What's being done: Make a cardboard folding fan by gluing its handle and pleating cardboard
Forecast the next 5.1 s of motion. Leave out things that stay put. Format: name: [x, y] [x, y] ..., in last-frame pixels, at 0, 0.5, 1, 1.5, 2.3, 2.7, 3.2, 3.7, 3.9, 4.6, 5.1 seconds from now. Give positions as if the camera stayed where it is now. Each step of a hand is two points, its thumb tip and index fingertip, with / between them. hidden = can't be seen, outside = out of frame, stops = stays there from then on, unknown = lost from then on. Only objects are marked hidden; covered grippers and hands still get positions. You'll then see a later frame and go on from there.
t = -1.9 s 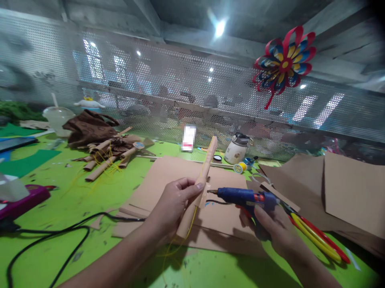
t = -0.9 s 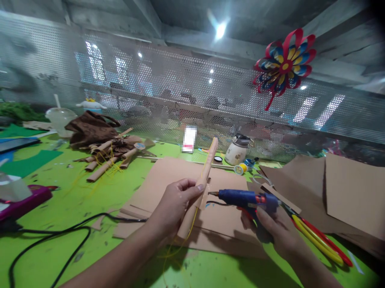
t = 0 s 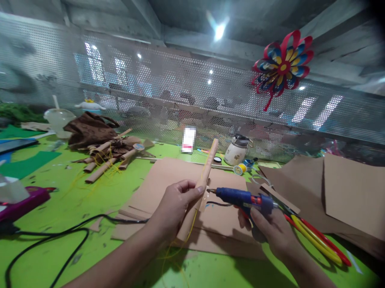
folded cardboard fan with yellow string: [200, 190] [198, 187] [188, 172] [187, 175] [201, 178] [202, 175] [203, 178] [205, 182] [205, 181] [208, 181] [210, 187]
blue hot glue gun: [246, 201] [250, 201] [237, 182] [232, 182] [223, 182] stops
left hand: [206, 187]/[205, 192] [204, 184]/[203, 188] [197, 175]/[193, 174] [195, 179]/[192, 177] [207, 185]/[205, 180] [209, 186]/[205, 179] [211, 186]/[208, 179] [210, 188]/[210, 181] [212, 188]/[212, 181] [214, 192]/[210, 186] [215, 193]/[214, 189]
right hand: [249, 210]/[248, 229] [250, 208]/[247, 222] [234, 187]/[232, 182] unknown

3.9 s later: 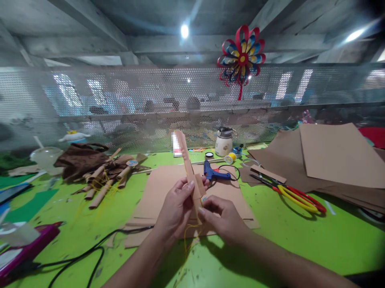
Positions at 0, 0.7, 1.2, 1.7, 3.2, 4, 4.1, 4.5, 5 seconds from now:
folded cardboard fan with yellow string: [192, 178] [194, 177] [196, 182] [201, 184] [199, 186] [203, 187] stops
left hand: [197, 183]/[199, 177] [200, 185]/[198, 181] [201, 186]/[201, 183] [205, 189]/[205, 184] [200, 190]/[204, 185] [202, 193]/[209, 188] [203, 193]/[207, 187] [205, 193]/[206, 184] [204, 193]/[204, 184]
right hand: [199, 209]/[199, 212] [209, 200]/[199, 188] [210, 200]/[198, 190] [213, 199]/[202, 184] [208, 207]/[203, 185] [212, 208]/[206, 185] [211, 208]/[206, 184] [208, 207]/[208, 183] [210, 210]/[207, 185]

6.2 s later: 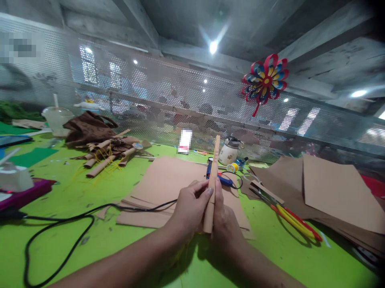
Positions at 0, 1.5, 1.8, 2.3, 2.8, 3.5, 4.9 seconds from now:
left hand: [214, 189]/[216, 181] [213, 184]/[216, 178] [215, 185]/[219, 178] [218, 189]/[219, 178] [218, 191]/[218, 179] [216, 193]/[215, 181] [225, 203]/[224, 183]
right hand: [205, 215]/[220, 181] [217, 192]/[215, 175] [216, 193]/[216, 175] [216, 194]/[216, 175] [214, 195]/[215, 176] [207, 203]/[210, 178] [219, 190]/[212, 191]

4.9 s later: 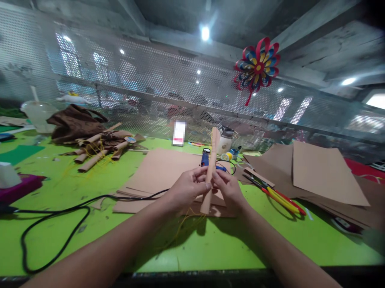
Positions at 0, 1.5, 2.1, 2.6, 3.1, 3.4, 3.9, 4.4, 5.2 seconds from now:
folded cardboard fan with yellow string: [211, 172] [215, 172] [211, 170] [209, 168] [209, 169] [207, 171] [201, 168] [190, 157] [187, 152]
blue hot glue gun: [210, 164] [210, 164] [210, 164] [210, 164] [210, 164] [210, 164] [210, 164] [206, 161] [229, 145]
left hand: [217, 185]/[216, 168] [219, 193]/[223, 174] [217, 186]/[217, 169] [213, 188]/[213, 167] [209, 175]/[213, 167] [210, 177]/[210, 169] [207, 172]/[207, 169] [195, 161]/[193, 160] [189, 158]/[189, 154]
right hand: [211, 175]/[205, 177] [216, 170]/[212, 185] [221, 166]/[208, 176] [211, 174]/[203, 176] [211, 175]/[203, 176] [211, 175]/[204, 179] [216, 169]/[208, 173] [213, 166]/[211, 165] [224, 157]/[219, 160]

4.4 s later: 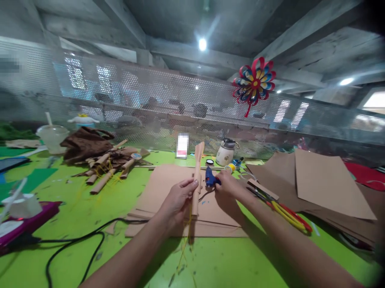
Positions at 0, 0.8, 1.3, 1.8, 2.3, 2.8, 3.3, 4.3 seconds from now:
blue hot glue gun: [211, 178] [233, 168] [233, 180] [234, 180] [235, 180] [233, 180] stops
right hand: [218, 182]/[216, 181] [229, 178]/[224, 179] [235, 189]/[228, 200] [236, 190]/[229, 198] [236, 190]/[229, 198] [234, 189]/[232, 202] [233, 190]/[237, 205] [232, 190]/[238, 205]

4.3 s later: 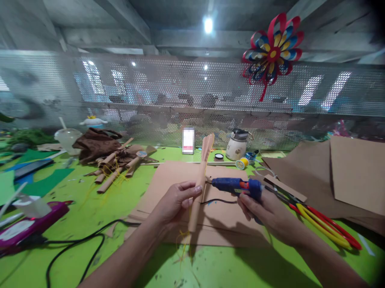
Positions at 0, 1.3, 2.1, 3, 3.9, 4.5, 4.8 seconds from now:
blue hot glue gun: [238, 186] [237, 190] [236, 194] [236, 193] [235, 197] stops
right hand: [239, 196]/[249, 214] [239, 199]/[247, 212] [238, 203]/[249, 217] [238, 202]/[247, 215] [238, 207]/[247, 219] stops

